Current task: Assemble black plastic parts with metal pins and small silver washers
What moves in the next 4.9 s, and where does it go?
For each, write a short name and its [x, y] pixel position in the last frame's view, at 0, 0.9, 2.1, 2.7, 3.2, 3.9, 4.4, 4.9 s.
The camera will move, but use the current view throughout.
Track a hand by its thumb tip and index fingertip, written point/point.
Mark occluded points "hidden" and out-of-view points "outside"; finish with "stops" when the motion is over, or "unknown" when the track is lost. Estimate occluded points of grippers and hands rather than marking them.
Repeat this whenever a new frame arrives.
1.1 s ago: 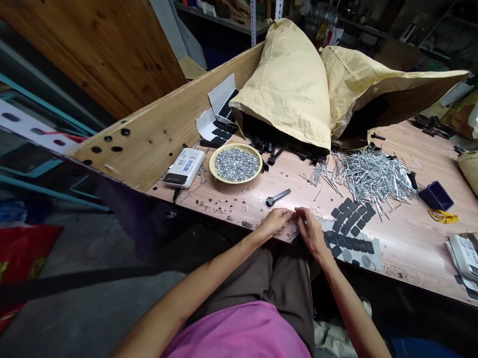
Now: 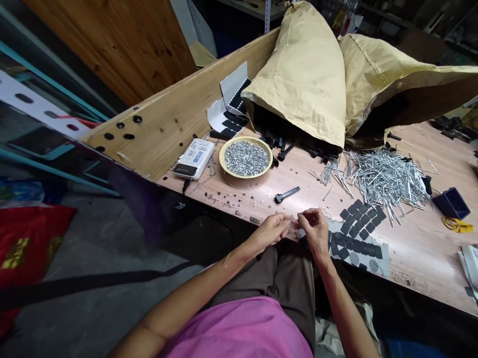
black plastic part with metal pin: [287, 224] [300, 230] [311, 213] [308, 217] [311, 217] [310, 224] [312, 225] [313, 229]
left hand: [295, 220]/[295, 222] [306, 233]/[308, 235] [317, 212]/[324, 217] [315, 218]/[304, 228] [316, 220]/[319, 223] [317, 222]/[316, 232] [318, 225]/[315, 231] [323, 230]/[321, 234]
right hand: [299, 215]/[303, 215] [309, 230]/[305, 227] [321, 224]/[311, 213] [311, 218]/[310, 217] [318, 212]/[319, 213] [316, 218]/[324, 218] [319, 227]/[319, 224] [322, 237]/[313, 229]

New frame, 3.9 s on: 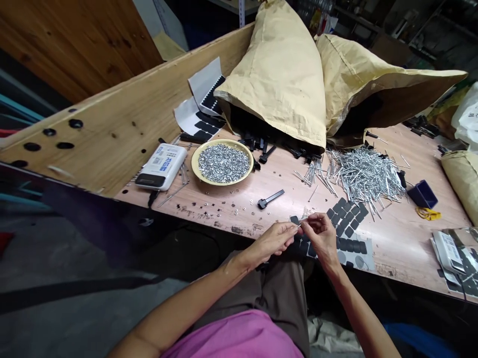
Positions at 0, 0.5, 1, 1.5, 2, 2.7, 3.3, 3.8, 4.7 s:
black plastic part with metal pin: [296, 228] [297, 229] [299, 233] [317, 220] [305, 223] [307, 233] hidden hidden hidden
left hand: [303, 226]/[302, 236] [304, 228]/[302, 234] [308, 233]/[308, 236] [315, 223]/[323, 220] [310, 228]/[312, 230] [315, 236]/[307, 245] [315, 239]/[305, 246] [316, 244]/[308, 251] [316, 239]/[314, 246]
right hand: [302, 221]/[310, 220] [305, 231]/[305, 227] [308, 241]/[298, 234] [328, 224]/[327, 212] [312, 225]/[308, 223] [315, 235]/[309, 234] [313, 235]/[308, 238] [315, 247]/[312, 244] [319, 232]/[320, 245]

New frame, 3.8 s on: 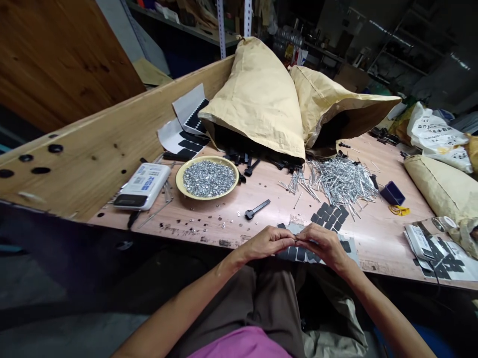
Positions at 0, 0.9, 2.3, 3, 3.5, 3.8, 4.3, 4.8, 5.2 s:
black plastic part with metal pin: hidden hidden [300, 270] [328, 265] [302, 273] [292, 295] [288, 300] [321, 317] hidden
black plastic part: [257, 209] [257, 209] [257, 209] [257, 209] [257, 209] [257, 209] [257, 209] [266, 210] [271, 230]
left hand: [299, 242]/[293, 251] [299, 238]/[299, 246] [309, 237]/[311, 240] [257, 217]/[253, 208] [256, 216]/[256, 211] [256, 216]/[256, 210] [255, 216]/[257, 210] [261, 217]/[263, 214] [278, 227]/[278, 226]
right hand: [298, 245]/[296, 244] [301, 231]/[304, 245] [302, 249]/[291, 252] [320, 264]/[317, 273] [308, 270]/[303, 281] [297, 268]/[292, 283] [286, 268]/[283, 283] [325, 297]/[321, 304] [312, 217]/[301, 210]

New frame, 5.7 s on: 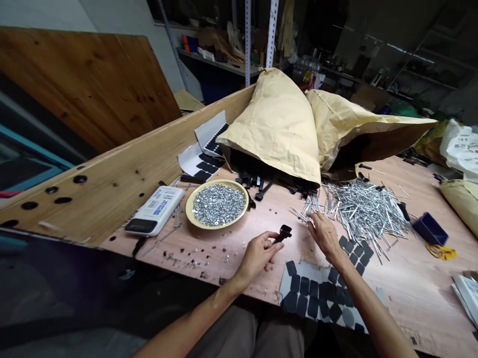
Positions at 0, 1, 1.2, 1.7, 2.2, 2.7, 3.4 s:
bunch of black plastic parts: hidden [242, 233] [246, 239] [248, 222] [246, 220] [244, 223] [265, 226]
left hand: [285, 243]/[281, 238] [257, 231]/[256, 226] [253, 235]/[257, 226] [261, 221]/[267, 224] [261, 219]/[260, 219] [262, 219]/[260, 218] [285, 232]/[284, 224]
right hand: [309, 221]/[305, 217] [252, 208]/[254, 199] [256, 200]/[254, 197] [261, 177]/[265, 181] [284, 193]/[282, 192] [268, 189]/[267, 193] [289, 237]/[290, 229]

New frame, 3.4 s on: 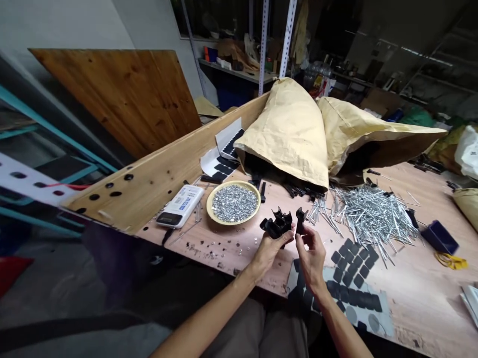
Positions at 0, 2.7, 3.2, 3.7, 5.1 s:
bunch of black plastic parts: [276, 225] [293, 237] [294, 237] [295, 236] [296, 222]
left hand: [294, 231]/[293, 224] [295, 245]/[295, 232] unknown
right hand: [297, 236]/[299, 228] [333, 225]/[320, 224] [320, 223]/[316, 229] [317, 219]/[316, 226] [324, 217]/[320, 216]

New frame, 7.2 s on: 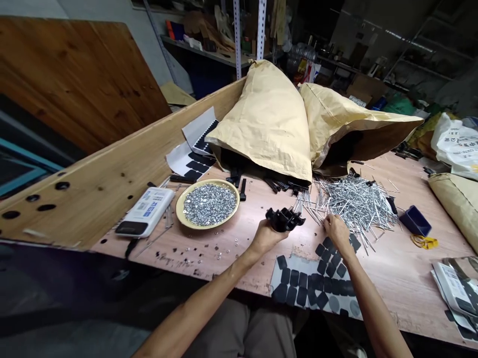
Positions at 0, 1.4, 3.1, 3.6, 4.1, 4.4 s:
bunch of black plastic parts: [285, 220] [296, 233] [310, 219] [280, 217] [275, 219] [275, 219]
left hand: [288, 230]/[287, 225] [284, 236]/[292, 226] [301, 227]/[305, 216] [282, 216]/[282, 221] unknown
right hand: [327, 219]/[325, 222] [319, 222]/[315, 228] [306, 217]/[313, 207] [283, 212]/[279, 211] [280, 254]/[271, 260] [274, 300]/[275, 312]

